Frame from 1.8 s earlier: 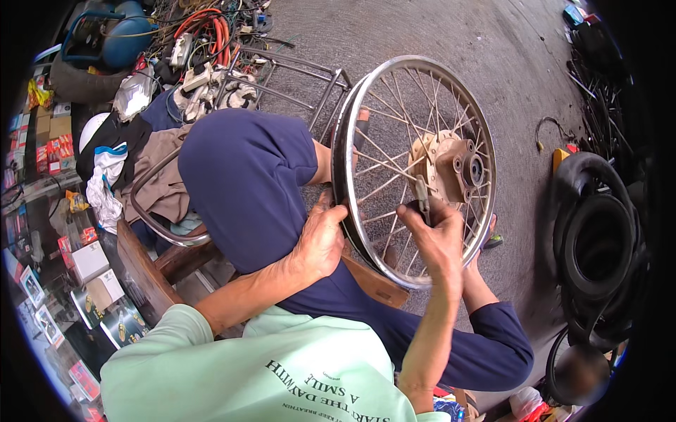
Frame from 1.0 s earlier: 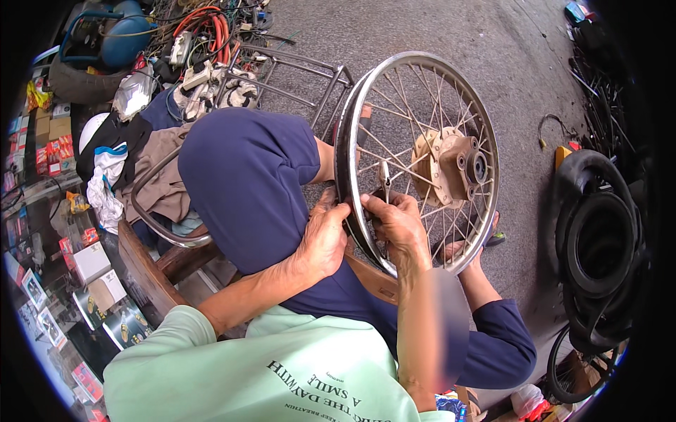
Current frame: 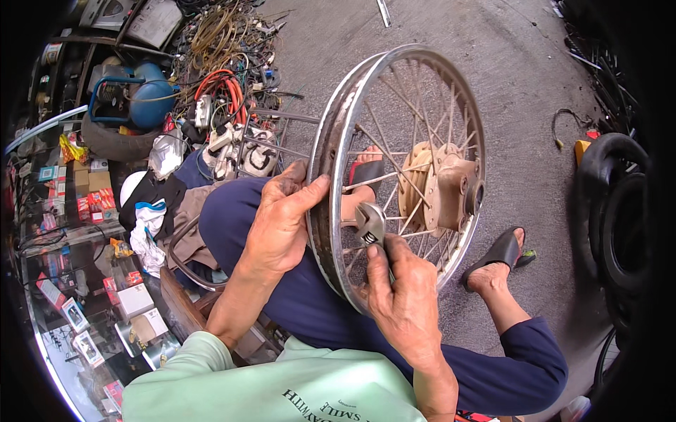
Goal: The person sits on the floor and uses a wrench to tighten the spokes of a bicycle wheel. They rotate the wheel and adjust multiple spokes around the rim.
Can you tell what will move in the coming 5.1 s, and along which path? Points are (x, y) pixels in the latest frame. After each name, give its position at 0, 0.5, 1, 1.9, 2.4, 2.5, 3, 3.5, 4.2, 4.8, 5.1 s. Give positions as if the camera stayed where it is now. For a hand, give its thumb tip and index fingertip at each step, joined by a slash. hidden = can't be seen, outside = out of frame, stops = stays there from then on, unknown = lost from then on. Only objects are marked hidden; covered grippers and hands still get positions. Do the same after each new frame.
spoked metal wheel: (401, 179) (405, 165) (423, 188) (531, 241) (551, 274) (547, 275) (547, 254) (536, 235) (543, 250) (543, 247) (544, 253)
adjustable wrench: (377, 245) (361, 235) (391, 250) (570, 240) (568, 271) (562, 275) (540, 262) (489, 252) (467, 264) (525, 271) (531, 277)
left hand: (327, 177)/(344, 163) (340, 171)/(350, 153) (359, 207)/(366, 180) (554, 180)/(547, 147) (586, 226)/(584, 197) (580, 228)/(578, 201) (571, 199)/(565, 174) (548, 159)/(541, 140) (552, 201)/(549, 177) (533, 213)/(534, 184) (534, 217)/(533, 197)
right hand: (374, 248)/(377, 243) (357, 242)/(364, 229) (391, 266)/(398, 245) (567, 252)/(588, 226) (569, 282)/(568, 265) (562, 288)/(559, 275) (541, 275)/(524, 275) (478, 272)/(474, 265) (458, 277)/(459, 264) (532, 284)/(521, 278) (536, 288)/(525, 280)

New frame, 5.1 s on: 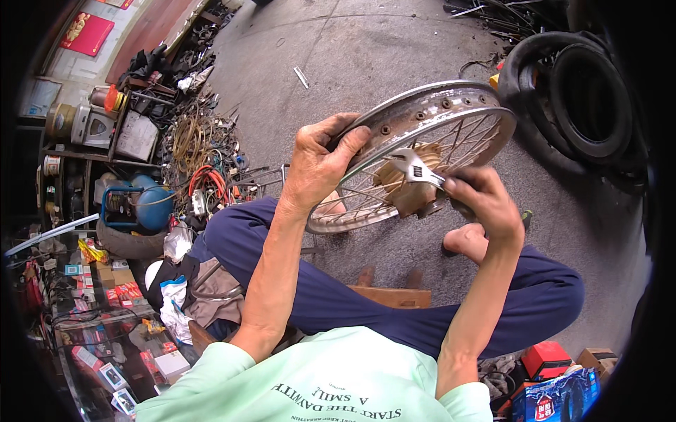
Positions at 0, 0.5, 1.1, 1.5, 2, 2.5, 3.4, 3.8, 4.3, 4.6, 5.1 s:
spoked metal wheel: (410, 151) (411, 154) (402, 152) (404, 151) (403, 154) (399, 149) (404, 157) (406, 156) (408, 165) (401, 155) (391, 154)
adjustable wrench: (433, 179) (368, 193) (394, 167) (394, 189) (347, 198) (423, 165) (373, 206) (381, 218) (353, 205) (374, 196) (438, 32)
left hand: (366, 133)/(369, 125) (361, 124)/(361, 116) (352, 133)/(354, 125) (352, 128)/(353, 122) (355, 136)/(354, 129) (354, 139)/(351, 132) (362, 148)/(359, 138) (361, 150)/(359, 142) (353, 147)/(354, 137) (352, 144)/(351, 131) (346, 129)/(350, 117)
right hand: (441, 182)/(435, 186) (366, 210)/(372, 202) (402, 168)/(406, 179) (400, 199)/(399, 198) (336, 216)/(346, 192) (431, 168)/(425, 169) (368, 217)/(375, 197) (370, 226)/(374, 212) (344, 216)/(351, 202) (378, 207)/(377, 208) (430, 50)/(438, 65)

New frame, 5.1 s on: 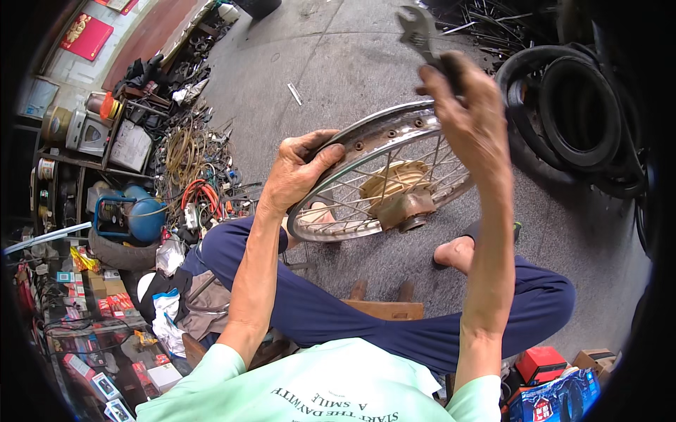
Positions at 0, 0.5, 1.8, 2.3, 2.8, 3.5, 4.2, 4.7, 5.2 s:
spoked metal wheel: (386, 174) (390, 175) (374, 166) (377, 170) (380, 168) (380, 169) (396, 164) (417, 195) (393, 177)
adjustable wrench: (433, 58) (399, 83) (428, 73) (430, 75) (433, 71) (430, 71) (426, 210) (371, 262) (346, 238)
left hand: (343, 150)/(346, 138) (325, 185)/(316, 176) (365, 143)/(369, 149) (369, 143)/(379, 142) (376, 146)/(381, 146) (369, 156)/(372, 154) (336, 132)/(339, 139) (353, 200)/(353, 215) (327, 175)/(327, 195)
right hand: (425, 77)/(432, 90) (392, 88)/(410, 94) (419, 81)/(432, 85) (424, 82)/(436, 82) (427, 80)/(437, 81) (426, 83)/(436, 86) (413, 216)/(412, 213) (364, 269)/(369, 262) (339, 247)/(347, 237)

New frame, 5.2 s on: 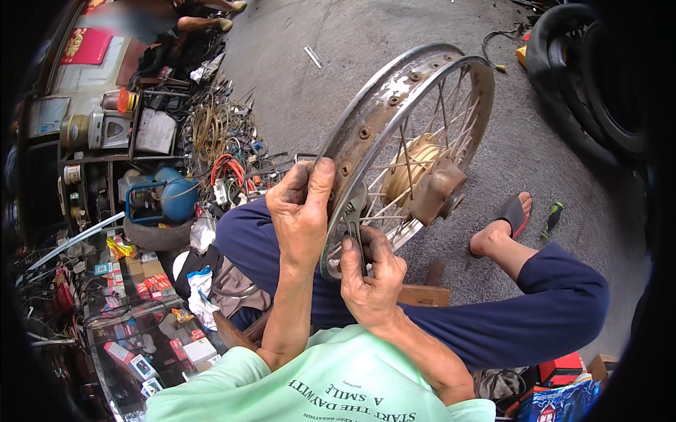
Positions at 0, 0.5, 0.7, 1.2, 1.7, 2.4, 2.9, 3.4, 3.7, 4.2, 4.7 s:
spoked metal wheel: (409, 160) (405, 158) (398, 162) (398, 175) (405, 180) (402, 176) (402, 179) (405, 180) (410, 178) (410, 186) (407, 183)
adjustable wrench: (355, 232) (352, 217) (351, 217) (349, 224) (353, 224) (430, 196) (376, 233) (366, 230) (404, 208) (443, 173) (452, 206)
left hand: (326, 163)/(330, 185) (319, 149)/(325, 174) (315, 150)/(322, 177) (327, 164)/(330, 183) (342, 171)/(336, 186) (341, 174)/(336, 184) (339, 170)/(344, 181) (346, 173)/(346, 187) (350, 169)/(351, 181) (369, 166)/(365, 184) (341, 173)/(344, 166)
right hand: (346, 243)/(356, 231) (343, 237)/(351, 221) (342, 237)/(350, 221) (338, 241)/(346, 221) (341, 245)/(350, 219) (440, 204)/(437, 199) (376, 254)/(383, 243) (363, 249)/(371, 229) (416, 220)/(416, 211) (456, 183)/(460, 149) (453, 227)/(466, 210)

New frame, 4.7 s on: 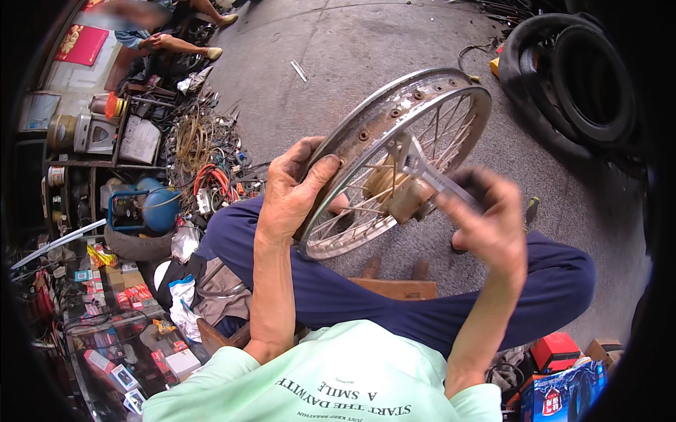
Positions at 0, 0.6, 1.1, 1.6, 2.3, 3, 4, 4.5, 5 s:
spoked metal wheel: (395, 164) (393, 164) (390, 164) (386, 165) (376, 160) (373, 158) (378, 160) (384, 166) (395, 174)
adjustable wrench: (436, 180) (362, 220) (361, 220) (345, 225) (351, 200) (410, 163) (376, 186) (413, 185) (379, 237)
left hand: (337, 155)/(338, 151) (343, 159)/(341, 140) (338, 160)/(338, 151) (329, 161)/(334, 158) (322, 153)/(322, 155) (318, 160)/(319, 156) (328, 162)/(328, 161) (339, 175)/(338, 167) (337, 178)/(339, 169)
right hand: (439, 198)/(449, 185) (357, 241)/(368, 230) (354, 244)/(366, 231) (339, 249)/(352, 231) (354, 220)/(357, 203) (417, 167)/(414, 166) (388, 196)/(384, 185) (422, 198)/(421, 189) (376, 255)/(390, 245)

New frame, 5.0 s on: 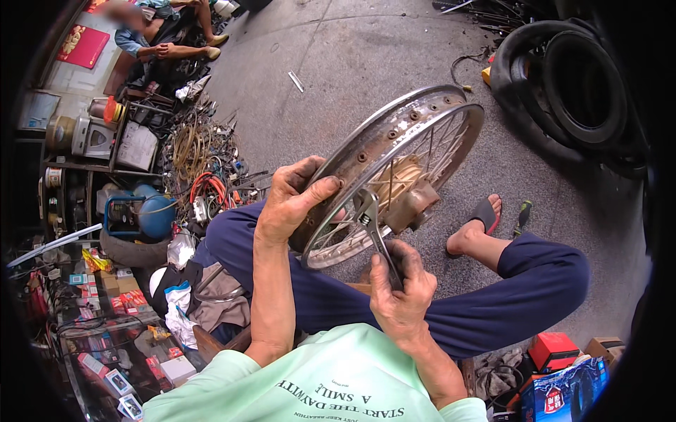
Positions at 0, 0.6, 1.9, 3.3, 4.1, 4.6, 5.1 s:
spoked metal wheel: (391, 177) (383, 169) (366, 173) (354, 167) (367, 167) (362, 167) (380, 172)
adjustable wrench: (376, 237) (364, 231) (413, 159) (372, 202) (354, 204) (390, 167) (477, 174)
left hand: (336, 182)/(337, 173) (331, 178)/(333, 169) (357, 167)/(360, 155) (335, 156)/(340, 147) (339, 148)/(348, 146) (339, 155)/(346, 150) (361, 174)/(368, 159)
right hand: (374, 254)/(387, 244) (358, 246)/(371, 233) (417, 170)/(416, 151) (369, 217)/(375, 219) (346, 213)/(352, 204) (399, 172)/(400, 169) (487, 174)/(480, 174)

